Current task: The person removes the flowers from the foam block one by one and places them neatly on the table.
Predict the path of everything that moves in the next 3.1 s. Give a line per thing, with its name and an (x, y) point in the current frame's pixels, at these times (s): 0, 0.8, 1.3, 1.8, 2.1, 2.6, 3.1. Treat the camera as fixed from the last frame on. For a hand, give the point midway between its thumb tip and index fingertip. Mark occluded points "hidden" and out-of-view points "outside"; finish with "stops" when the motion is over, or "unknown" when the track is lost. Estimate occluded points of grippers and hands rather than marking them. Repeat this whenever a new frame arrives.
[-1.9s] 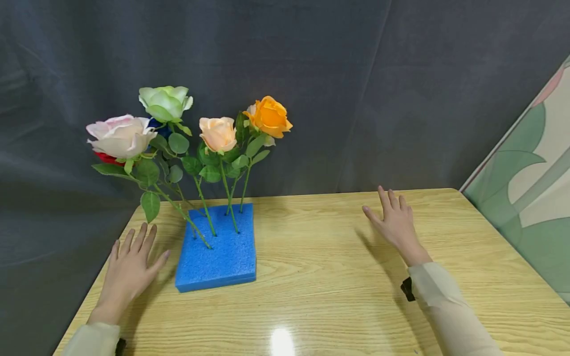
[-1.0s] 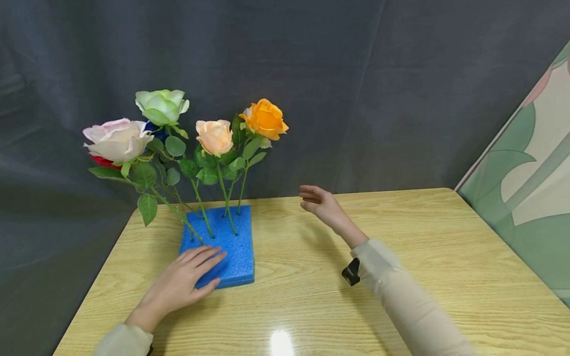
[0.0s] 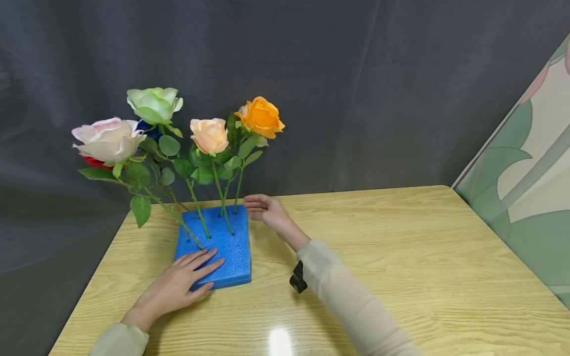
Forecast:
peach rose: (214, 165) (214, 165) (223, 171) (242, 173) (260, 171) (302, 160) (341, 157)
right hand: (253, 206) (234, 212) (233, 213) (242, 209) (252, 204) (280, 193) (328, 188)

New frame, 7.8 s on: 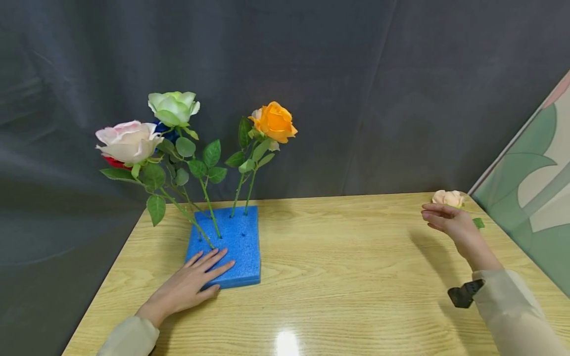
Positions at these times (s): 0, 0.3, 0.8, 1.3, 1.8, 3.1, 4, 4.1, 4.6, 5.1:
pale pink and white rose: (149, 182) (149, 182) (149, 182) (149, 182) (149, 182) (149, 182) (149, 182) (149, 182) (149, 182) (149, 201)

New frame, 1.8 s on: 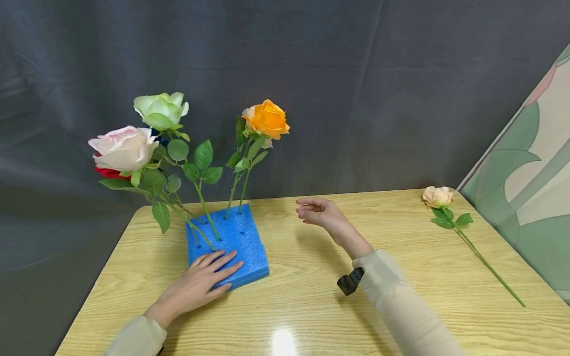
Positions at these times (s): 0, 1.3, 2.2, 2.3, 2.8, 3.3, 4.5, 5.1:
pale pink and white rose: (151, 187) (151, 187) (151, 187) (151, 187) (151, 187) (157, 206) (249, 171) (267, 172)
right hand: (305, 207) (246, 218) (231, 234) (229, 235) (219, 241) (217, 244) (234, 233) (243, 231)

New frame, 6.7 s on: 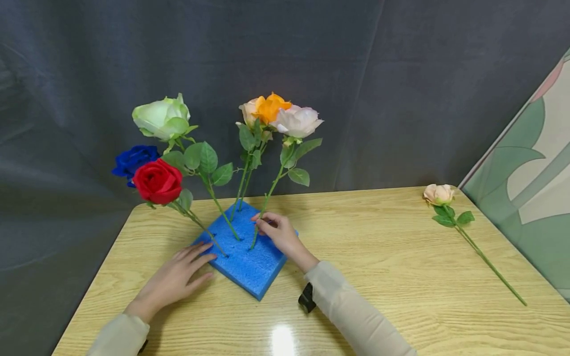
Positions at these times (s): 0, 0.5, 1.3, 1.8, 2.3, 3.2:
pale pink and white rose: (283, 166) (285, 167) (287, 167) (312, 158) (358, 157) (404, 163)
left hand: (221, 264) (219, 258) (228, 253) unknown
right hand: (262, 224) (264, 219) (267, 215) (288, 200) (329, 193) (386, 199)

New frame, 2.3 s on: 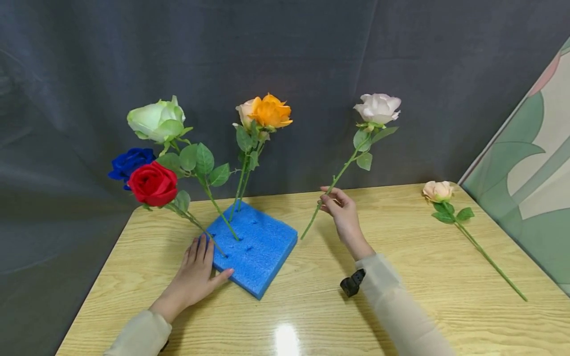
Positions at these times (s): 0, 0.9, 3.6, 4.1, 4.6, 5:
pale pink and white rose: (355, 155) (401, 161) hidden (433, 215) stops
right hand: (327, 192) (385, 197) unknown

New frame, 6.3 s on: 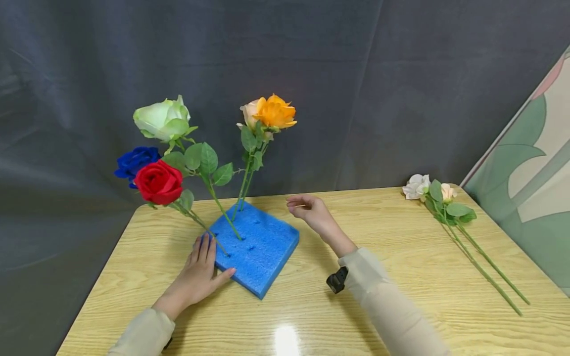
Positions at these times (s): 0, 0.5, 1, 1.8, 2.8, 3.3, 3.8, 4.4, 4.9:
light green rose: (194, 159) (194, 159) (194, 159) (194, 159) (205, 164) (269, 158) (288, 163) (293, 164) (299, 164)
right hand: (295, 205) (266, 217) (248, 224) (240, 231) (240, 228) (253, 222) (257, 218) (261, 216) (266, 211)

